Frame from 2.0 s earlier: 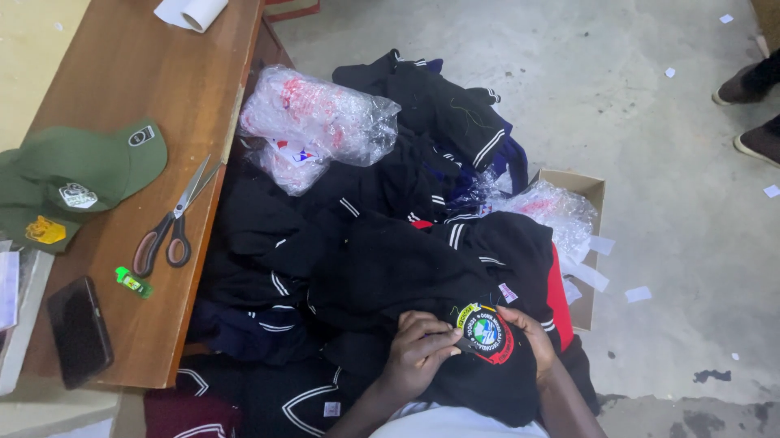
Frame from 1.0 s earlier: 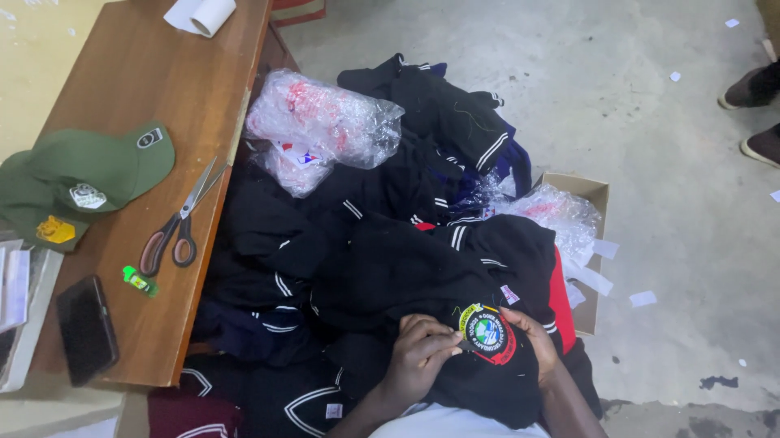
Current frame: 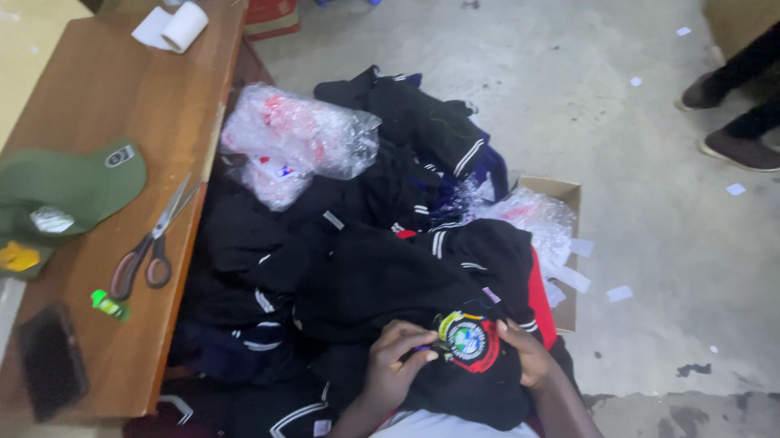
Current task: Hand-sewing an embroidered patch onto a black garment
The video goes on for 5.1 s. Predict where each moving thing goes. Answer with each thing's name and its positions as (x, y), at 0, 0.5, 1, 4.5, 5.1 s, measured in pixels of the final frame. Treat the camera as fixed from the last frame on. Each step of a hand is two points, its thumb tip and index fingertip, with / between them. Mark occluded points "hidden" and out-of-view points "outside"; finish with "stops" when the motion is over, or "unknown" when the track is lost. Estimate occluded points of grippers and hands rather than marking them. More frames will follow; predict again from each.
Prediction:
small purple thread snips: (436, 348) (463, 361) hidden hidden hidden
left hand: (437, 354)/(435, 336) (467, 367)/(463, 348) (452, 408)/(497, 418) unknown
right hand: (496, 324)/(470, 313) (482, 316)/(462, 306) (499, 287)/(479, 290) (493, 240)/(488, 229) (481, 347)/(492, 295)

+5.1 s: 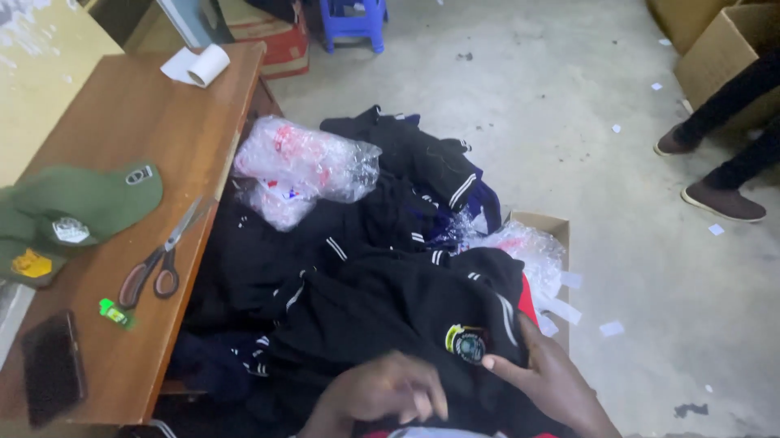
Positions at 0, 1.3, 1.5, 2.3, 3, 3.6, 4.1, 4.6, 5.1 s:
small purple thread snips: hidden (426, 355) (430, 337) (443, 338) (443, 342) (444, 333) (455, 342) (458, 342) (449, 340)
left hand: (432, 404)/(444, 409) (437, 362)/(428, 315) (429, 349)/(433, 327) (435, 343)/(445, 327) (438, 344)/(448, 328) (438, 339)/(444, 325) (448, 339)/(455, 330) (448, 340)/(459, 334) (442, 349)/(451, 328)
right hand: (483, 358)/(493, 311) (513, 347)/(497, 320) (505, 326)/(487, 302) (508, 339)/(492, 313) (508, 339)/(491, 317) (506, 341)/(492, 320) (500, 347)/(487, 321) (501, 347)/(488, 319) (499, 334)/(491, 312)

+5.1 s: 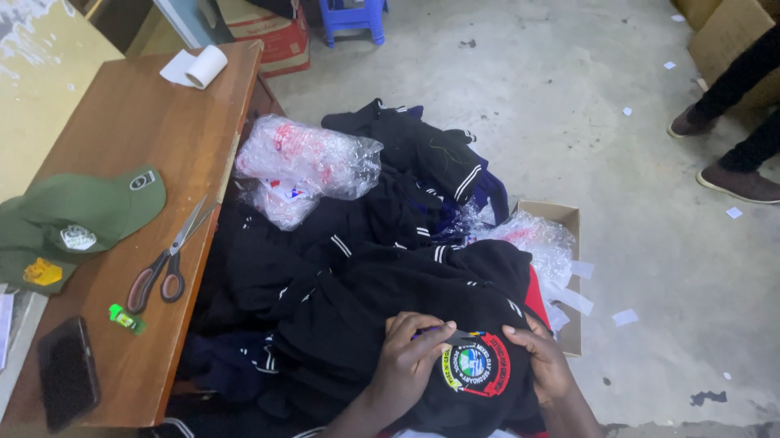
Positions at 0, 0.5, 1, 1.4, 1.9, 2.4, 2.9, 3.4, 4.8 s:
small purple thread snips: (452, 336) (457, 337) (457, 341) (457, 336) (461, 335) (459, 340) (462, 344) (465, 342) (457, 361)
left hand: (446, 345)/(453, 325) (449, 340)/(454, 324) (450, 343)/(456, 331) (446, 336)/(452, 324) (450, 336)/(458, 325) (453, 342)/(459, 328) (454, 345)/(462, 333) (458, 343)/(466, 332) (452, 362)/(460, 343)
right hand: (504, 328)/(497, 306) (504, 330)/(494, 307) (505, 331)/(492, 312) (500, 335)/(492, 305) (500, 336)/(490, 310) (499, 333)/(488, 306) (499, 336)/(487, 314) (494, 342)/(487, 315) (503, 329)/(492, 307)

